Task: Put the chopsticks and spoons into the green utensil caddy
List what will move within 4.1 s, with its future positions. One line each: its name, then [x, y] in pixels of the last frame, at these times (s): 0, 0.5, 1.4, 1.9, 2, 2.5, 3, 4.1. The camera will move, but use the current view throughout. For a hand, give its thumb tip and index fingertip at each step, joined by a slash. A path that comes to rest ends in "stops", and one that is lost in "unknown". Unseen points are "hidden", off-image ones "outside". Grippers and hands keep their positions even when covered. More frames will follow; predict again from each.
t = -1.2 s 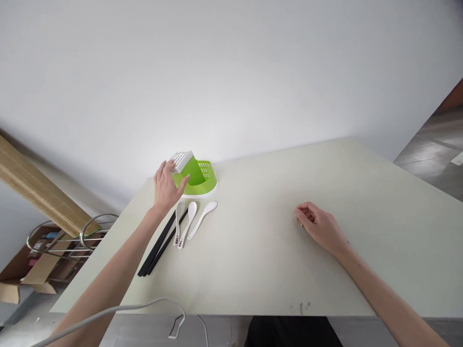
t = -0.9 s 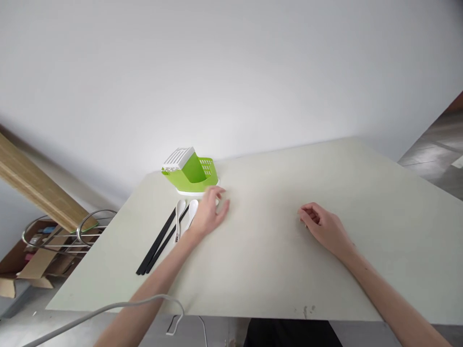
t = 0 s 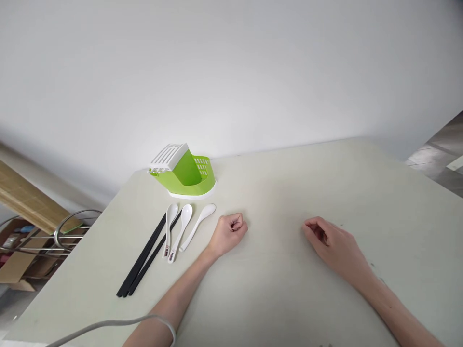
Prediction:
left hand: [245, 226]/[231, 229] [244, 225]/[232, 228] [245, 225]/[233, 230] [245, 226]/[234, 230] [245, 226]/[234, 230] [246, 227]/[235, 231] [246, 229]/[236, 232] [189, 241]/[181, 218]

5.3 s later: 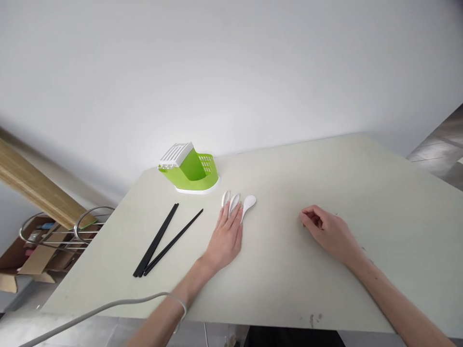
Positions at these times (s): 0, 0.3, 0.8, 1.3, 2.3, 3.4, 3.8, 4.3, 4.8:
green utensil caddy: [189, 170] [189, 170] [189, 170] [189, 170] [189, 170] [189, 170] [189, 170] [196, 168] [226, 167]
bunch of three white spoons: [236, 206] [265, 208] [280, 214] [283, 225] stops
left hand: [242, 229]/[246, 206] [271, 234]/[276, 210] [300, 254]/[295, 219] [188, 227]/[179, 206] [200, 233]/[198, 213] [237, 228]/[230, 204] [210, 203]/[205, 179] [214, 198]/[215, 176] [245, 197]/[255, 173]

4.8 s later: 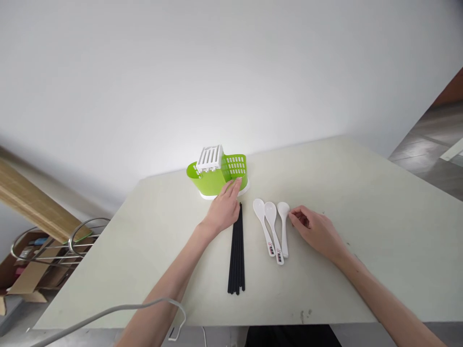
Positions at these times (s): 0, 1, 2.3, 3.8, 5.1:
green utensil caddy: [217, 174] [257, 173] stops
pair of black chopsticks: hidden hidden [233, 251] [232, 251] [205, 227]
left hand: [235, 202]/[243, 179] [268, 199]/[278, 190] [230, 205]/[232, 202] [232, 219]/[238, 205] [210, 206]/[212, 207]

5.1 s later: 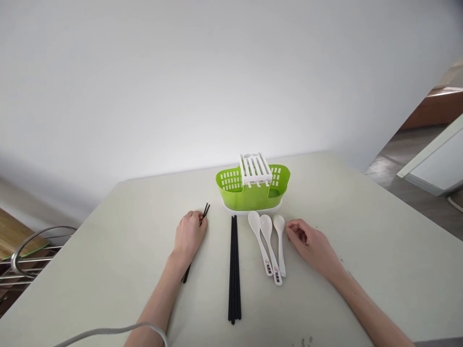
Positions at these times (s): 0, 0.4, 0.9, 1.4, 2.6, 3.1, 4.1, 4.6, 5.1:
pair of black chopsticks: [197, 243] [185, 235] [183, 194] [196, 223] [217, 235] [219, 231] [243, 276] [243, 289] [193, 199]
left hand: [202, 219]/[204, 220] [199, 218]/[203, 218] [184, 198]/[189, 199] [174, 205]/[178, 212] [201, 208]/[207, 203] [204, 208]/[218, 206] [233, 235]/[239, 254] [240, 249]/[245, 271] [173, 191]/[180, 197]
right hand: [288, 229]/[288, 232] [288, 229]/[288, 232] [288, 230]/[287, 231] [290, 228]/[290, 230] [230, 251]/[231, 268] [238, 251]/[240, 270] [237, 228]/[236, 228] [234, 232]/[236, 233] [315, 243]/[308, 244]

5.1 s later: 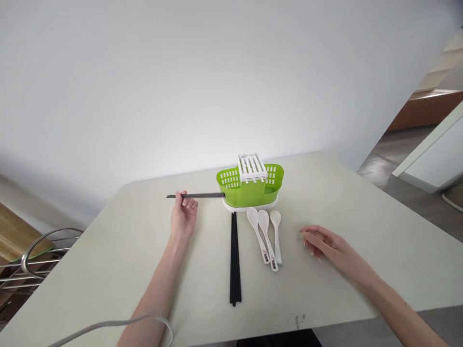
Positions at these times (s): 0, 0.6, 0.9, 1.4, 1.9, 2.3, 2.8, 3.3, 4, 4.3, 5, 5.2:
pair of black chopsticks: [197, 196] [203, 167] [214, 168] [219, 169] stops
pair of black chopsticks: [234, 259] [234, 259] [234, 259] [234, 259] [234, 259] [234, 258] [231, 258] [206, 252] [198, 225] [208, 219] [236, 221] [237, 223]
left hand: [179, 189]/[185, 194] [197, 155]/[205, 166] [212, 156]/[215, 164] [221, 160]/[221, 170] [216, 188]/[211, 197] [234, 235]/[228, 230] [232, 237]/[229, 231] [213, 235]/[209, 236] [202, 214]/[201, 216] [198, 201]/[201, 203] [223, 205]/[226, 206] [221, 206]/[226, 204]
right hand: [306, 231]/[301, 235] [304, 241]/[301, 245] [304, 242]/[301, 248] [304, 242]/[300, 247] [305, 242]/[302, 247] [304, 243]/[301, 247] [304, 243]/[302, 247] [304, 243]/[302, 246] [304, 242]/[303, 247] [301, 244]/[298, 247] [258, 248]/[257, 270] [261, 249]/[273, 275]

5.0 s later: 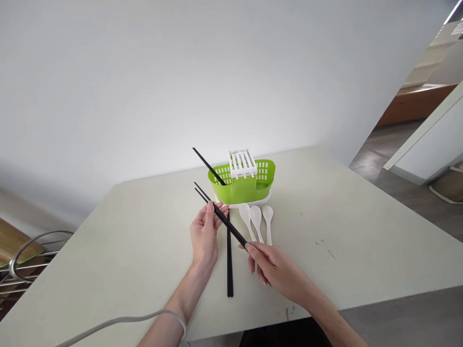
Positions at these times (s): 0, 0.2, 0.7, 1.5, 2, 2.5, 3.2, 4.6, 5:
pair of black chopsticks: [224, 219] [226, 220] [229, 223] [232, 222] [168, 163] [198, 164] [208, 168] stops
pair of black chopsticks: [229, 254] [229, 254] [229, 254] [229, 254] [229, 254] [229, 254] [229, 254] [208, 261] [205, 232]
left hand: [213, 203]/[217, 204] [211, 204]/[216, 202] [210, 204]/[214, 202] [208, 199]/[211, 202] [139, 148]/[144, 153] [186, 151]/[185, 156] [204, 158]/[201, 164] [213, 231]/[210, 236] [218, 222]/[218, 230]
right hand: [248, 244]/[247, 266] [251, 246]/[263, 271] [257, 248]/[262, 269] [266, 250]/[266, 270] [298, 246]/[287, 247] [302, 246]/[291, 250] stops

